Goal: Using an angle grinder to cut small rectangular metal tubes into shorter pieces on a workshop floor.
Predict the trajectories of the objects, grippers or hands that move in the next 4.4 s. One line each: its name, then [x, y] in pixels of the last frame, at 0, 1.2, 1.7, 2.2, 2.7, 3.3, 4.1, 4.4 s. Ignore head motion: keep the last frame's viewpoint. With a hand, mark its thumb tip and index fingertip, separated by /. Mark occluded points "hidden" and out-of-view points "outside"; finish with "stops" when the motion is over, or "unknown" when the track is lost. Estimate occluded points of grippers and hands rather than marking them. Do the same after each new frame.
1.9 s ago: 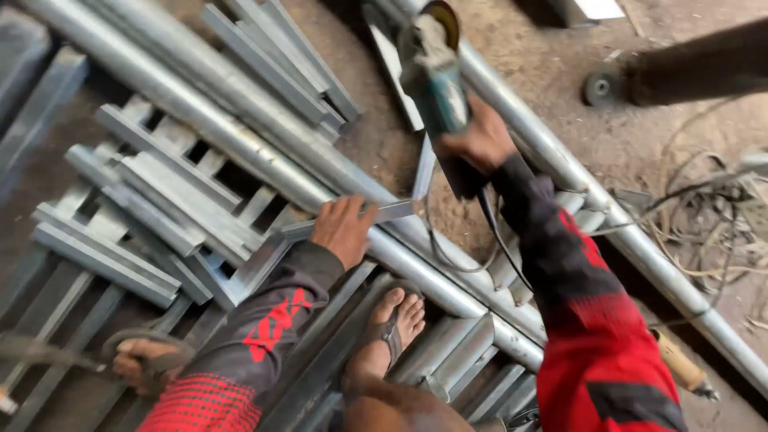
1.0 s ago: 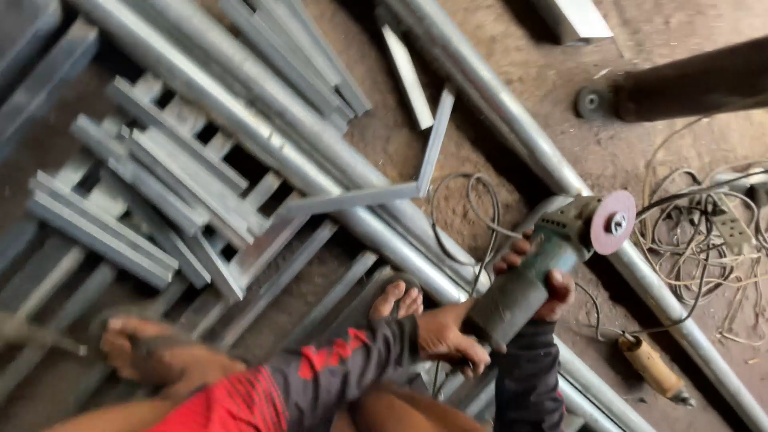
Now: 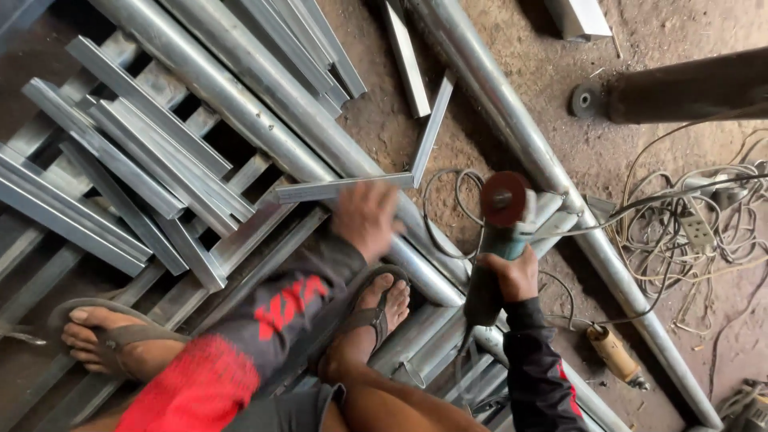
teal angle grinder with red disc: [499, 250] [465, 223] [465, 223] [460, 221] [458, 220] [459, 219] [472, 248] [464, 246]
short galvanized metal channel: [344, 187] [345, 186] [342, 186] [343, 186] [342, 187] [343, 186] [340, 172] [337, 168]
left hand: [398, 227]/[398, 188] [373, 186]/[372, 174] [372, 182]/[373, 173] [372, 185]/[372, 174] [374, 184]/[371, 174] [371, 193]/[372, 177] [374, 180]/[368, 157] [369, 166]/[366, 148]
right hand: [477, 256]/[499, 250] [449, 243]/[468, 224] [449, 242]/[468, 219] [442, 243]/[463, 225] [434, 243]/[456, 223] [445, 237]/[466, 220] [445, 267]/[465, 255] [440, 261]/[459, 250]

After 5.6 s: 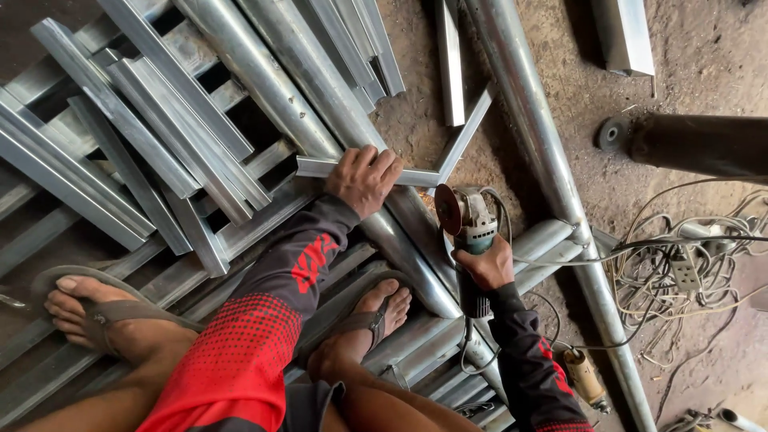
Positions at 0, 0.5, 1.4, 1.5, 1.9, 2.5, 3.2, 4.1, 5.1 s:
teal angle grinder with red disc: [473, 240] [473, 240] [475, 232] [475, 231] [473, 238] [487, 229] [483, 221] stops
short galvanized metal channel: [367, 173] [366, 172] [365, 174] [365, 174] [368, 176] [375, 201] stops
left hand: [395, 173]/[392, 166] [394, 170]/[393, 167] [390, 172]/[391, 167] [391, 172]/[391, 168] [393, 173]/[393, 169] [405, 198]/[413, 175] stops
right hand: [451, 251]/[471, 249] [448, 251]/[467, 250] [448, 241]/[463, 237] [445, 239]/[465, 232] [448, 245]/[470, 246] [464, 230]/[482, 229] [460, 229]/[477, 225] [459, 228]/[478, 229] [453, 229]/[471, 228]

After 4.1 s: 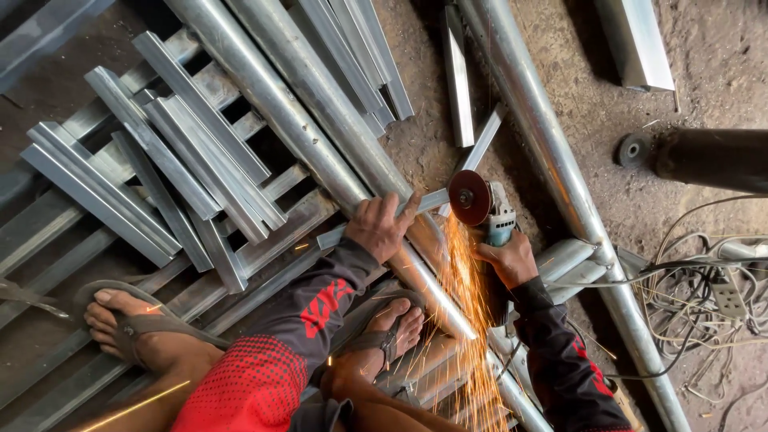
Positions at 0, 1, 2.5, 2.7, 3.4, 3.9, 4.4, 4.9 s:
teal angle grinder with red disc: [493, 236] [493, 240] [480, 268] [474, 264] [472, 260] [471, 261] [493, 295] [556, 313]
short galvanized metal channel: [384, 218] [385, 219] [364, 201] [363, 201] [363, 200] [365, 202] [366, 206] [373, 148]
left hand: [414, 216]/[420, 192] [414, 217]/[421, 197] [400, 213]/[402, 197] [398, 210]/[403, 196] [391, 209]/[401, 197] [391, 207]/[400, 199] [384, 219]/[401, 192] [387, 152]/[384, 147]
right hand: [468, 248]/[487, 248] [461, 249]/[480, 247] [457, 281]/[477, 277] [454, 278]/[474, 273] [445, 275]/[468, 272] [466, 260]/[470, 270] [474, 291]/[482, 290] [496, 272]/[468, 233]

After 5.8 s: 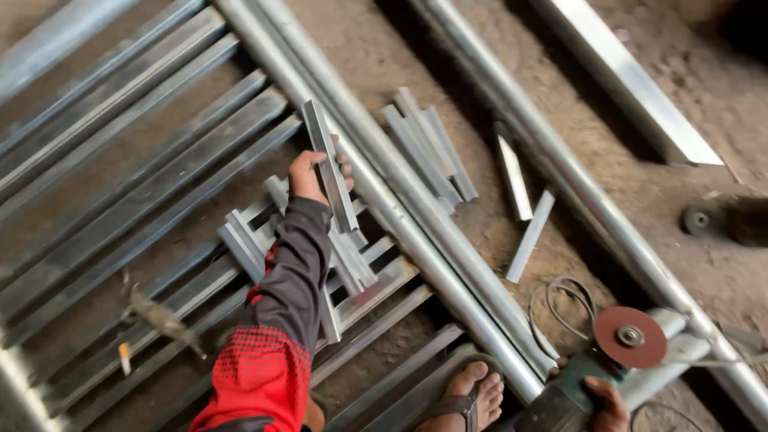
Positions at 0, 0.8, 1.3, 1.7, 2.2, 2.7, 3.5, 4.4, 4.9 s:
teal angle grinder with red disc: [588, 378] [583, 376] [571, 374] [570, 377] [565, 362] [615, 397] outside outside outside
left hand: [325, 156]/[338, 139] [534, 411]/[512, 399] [524, 402]/[508, 393] [535, 408]/[514, 398] [527, 425]/[499, 384] [668, 406]/[678, 394] [516, 274]/[504, 259] [529, 266]/[513, 247] [582, 314]/[571, 305]
right hand: [590, 386]/[568, 364] [586, 370]/[570, 363] [573, 365]/[560, 359] [575, 368]/[556, 354] [554, 357]/[560, 362] [600, 388]/[605, 387] outside outside outside

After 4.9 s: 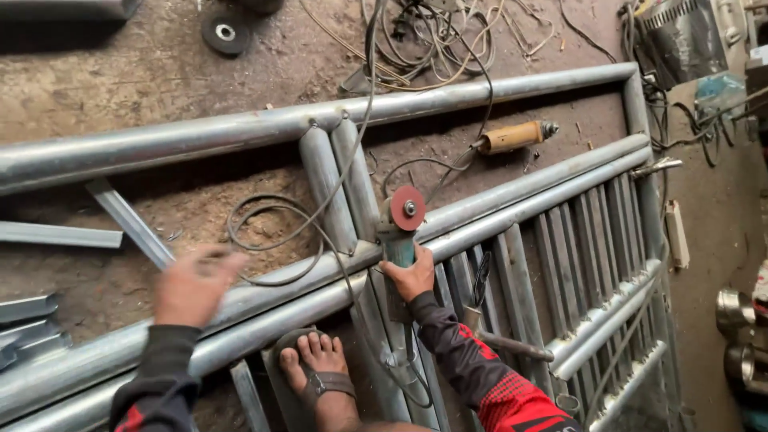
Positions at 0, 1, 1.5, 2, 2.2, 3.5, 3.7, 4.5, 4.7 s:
yellow angle grinder without disc: [515, 137] [515, 137] [515, 137] [515, 137] [515, 137] [511, 139] [528, 127] [326, 233] [327, 253]
right hand: [381, 263]/[404, 244] [375, 262]/[400, 244] [392, 270]/[424, 246] [543, 180]/[548, 163] [514, 170]/[513, 177] [477, 170]/[481, 150] [538, 124]/[522, 131] [415, 219]/[413, 158] [382, 223]/[378, 137]

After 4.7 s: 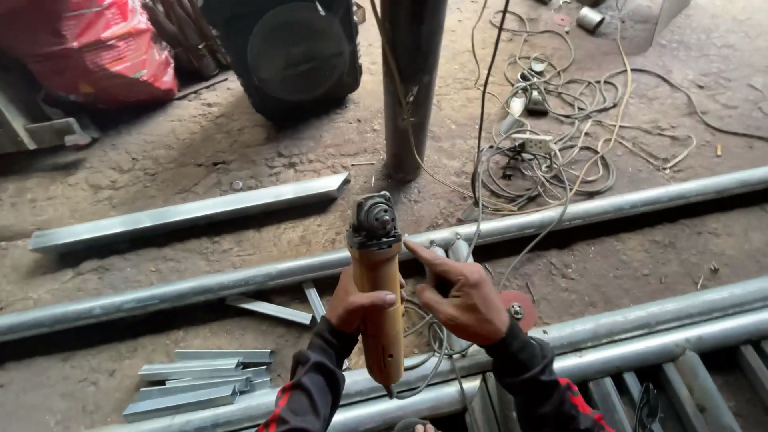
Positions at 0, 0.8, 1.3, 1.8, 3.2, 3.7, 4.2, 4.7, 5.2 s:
yellow angle grinder without disc: [378, 294] [395, 323] [405, 319] [384, 334] [393, 364] [386, 364] [398, 368] [401, 367] [406, 365]
left hand: [395, 300]/[399, 283] [385, 316]/[423, 317] [413, 314]/[427, 310] [384, 324]/[396, 302] [399, 366]/[417, 337] [390, 351]/[402, 326] [404, 348]/[415, 329] [406, 349]/[414, 328] [406, 343]/[425, 345]
right hand: [415, 285]/[408, 237] [444, 308]/[436, 268] [439, 309]/[439, 261] [427, 362]/[417, 310] [438, 321]/[429, 302] [435, 328]/[430, 294] [440, 336]/[437, 301] [447, 339]/[444, 299] [457, 327]/[452, 289]

